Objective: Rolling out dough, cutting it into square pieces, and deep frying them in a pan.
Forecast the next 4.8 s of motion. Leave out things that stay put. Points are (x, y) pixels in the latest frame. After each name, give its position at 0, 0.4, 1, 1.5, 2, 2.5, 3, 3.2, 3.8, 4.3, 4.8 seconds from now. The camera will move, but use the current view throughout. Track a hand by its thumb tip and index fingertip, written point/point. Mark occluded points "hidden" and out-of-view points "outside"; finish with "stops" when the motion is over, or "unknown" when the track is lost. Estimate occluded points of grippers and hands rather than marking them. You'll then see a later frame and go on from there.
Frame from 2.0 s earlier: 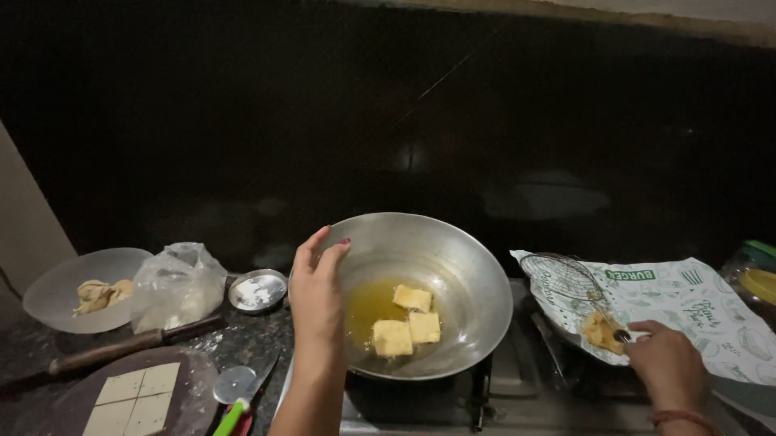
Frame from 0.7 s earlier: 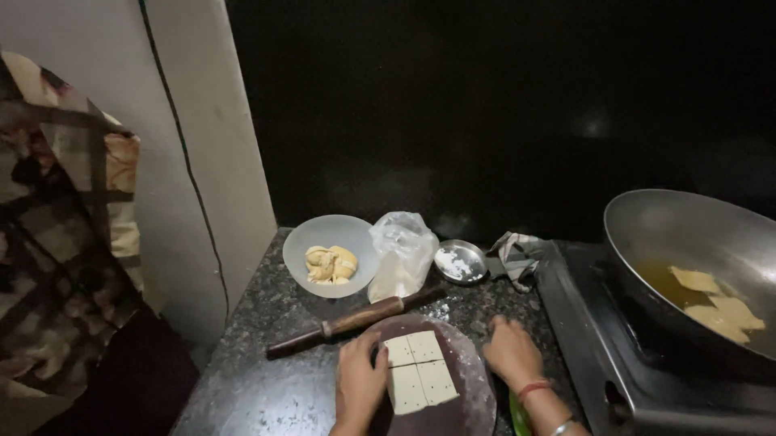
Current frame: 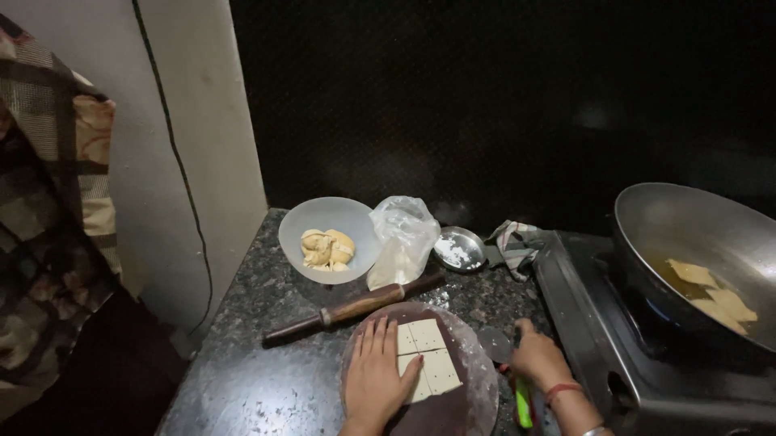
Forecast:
green-handled knife: (520, 383) (520, 389) (465, 323) (432, 308) (393, 327) (458, 273) (439, 291) (438, 296) (453, 293) (448, 298) (419, 307)
left hand: (420, 357)/(390, 320) (402, 348)/(384, 324) (394, 345)/(382, 322) (393, 345)/(383, 321) (392, 348)/(387, 318) (391, 345)/(382, 319) (392, 345)/(383, 320) (390, 344)/(383, 320) (389, 344)/(383, 321) (388, 346)/(382, 321) (381, 347)/(375, 319)
right hand: (509, 359)/(522, 322) (512, 368)/(528, 323) (483, 346)/(461, 306) (460, 317)/(470, 288) (425, 338)/(412, 302) (465, 261)/(469, 251) (444, 285)/(448, 273) (445, 288)/(447, 275) (459, 285)/(461, 274) (455, 292)/(457, 280) (427, 301)/(428, 289)

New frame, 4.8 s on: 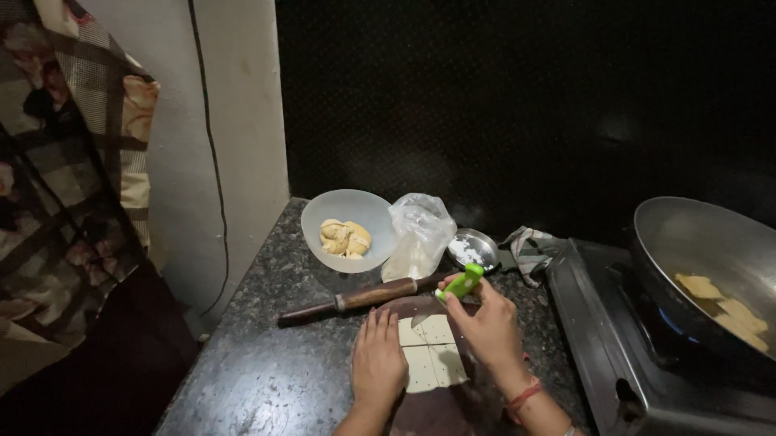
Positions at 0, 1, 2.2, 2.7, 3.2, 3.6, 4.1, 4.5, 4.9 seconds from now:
green-handled knife: (444, 294) (447, 294) (439, 300) (451, 303) (457, 319) (454, 321) (462, 323) (461, 314) (446, 329)
left hand: (394, 338)/(390, 311) (391, 339)/(388, 312) (390, 340)/(389, 313) (391, 338)/(389, 313) (389, 339)/(388, 312) (384, 330)/(386, 306) (386, 322)/(382, 303) (388, 318)/(383, 305) (389, 316)/(384, 306)
right hand: (447, 294)/(448, 283) (451, 296)/(450, 283) (442, 301)/(439, 289) (453, 303)/(453, 292) (456, 317)/(455, 304) (458, 318)/(456, 306) (469, 319)/(465, 309) (467, 317)/(463, 301) (451, 327)/(447, 313)

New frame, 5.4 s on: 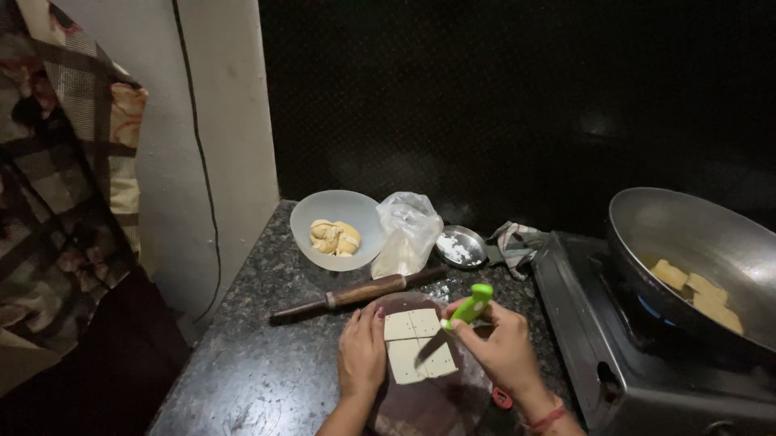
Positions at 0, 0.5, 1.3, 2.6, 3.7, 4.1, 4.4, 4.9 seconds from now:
green-handled knife: (450, 325) (449, 329) (466, 310) (472, 326) (461, 290) (459, 291) (458, 290) (479, 326)
right hand: (453, 321)/(451, 310) (452, 328)/(448, 316) (472, 310)/(468, 298) (477, 323)/(474, 311) (465, 295)/(462, 279) (463, 294)/(461, 281) (462, 292)/(459, 279) (483, 340)/(472, 330)

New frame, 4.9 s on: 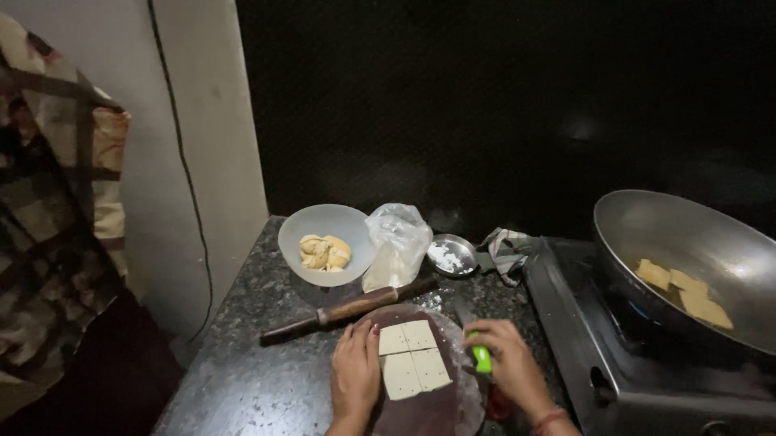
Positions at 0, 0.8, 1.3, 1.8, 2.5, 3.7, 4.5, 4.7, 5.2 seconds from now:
green-handled knife: (474, 339) (476, 360) stops
wire skimmer with yellow handle: hidden outside outside outside outside (745, 263) (761, 294) stops
golden dough square: (654, 274) (654, 274) (654, 274) (654, 274) (654, 274) (677, 289) (725, 323) (735, 323) (753, 324)
golden dough square: (689, 283) (689, 283) (689, 283) (689, 283) (689, 283) (721, 306) (775, 308) outside outside
golden dough square: (706, 309) (706, 309) (706, 309) (706, 309) (706, 309) (742, 329) outside outside outside
left hand: (373, 332)/(370, 321) (541, 234)/(521, 208) (775, 243)/(708, 199) outside/(746, 206) outside/(731, 187) outside/(718, 178) outside/(722, 173) outside/(719, 175) outside/(724, 174)
right hand: (477, 354)/(466, 345) (657, 295)/(644, 255) outside outside outside outside outside outside outside

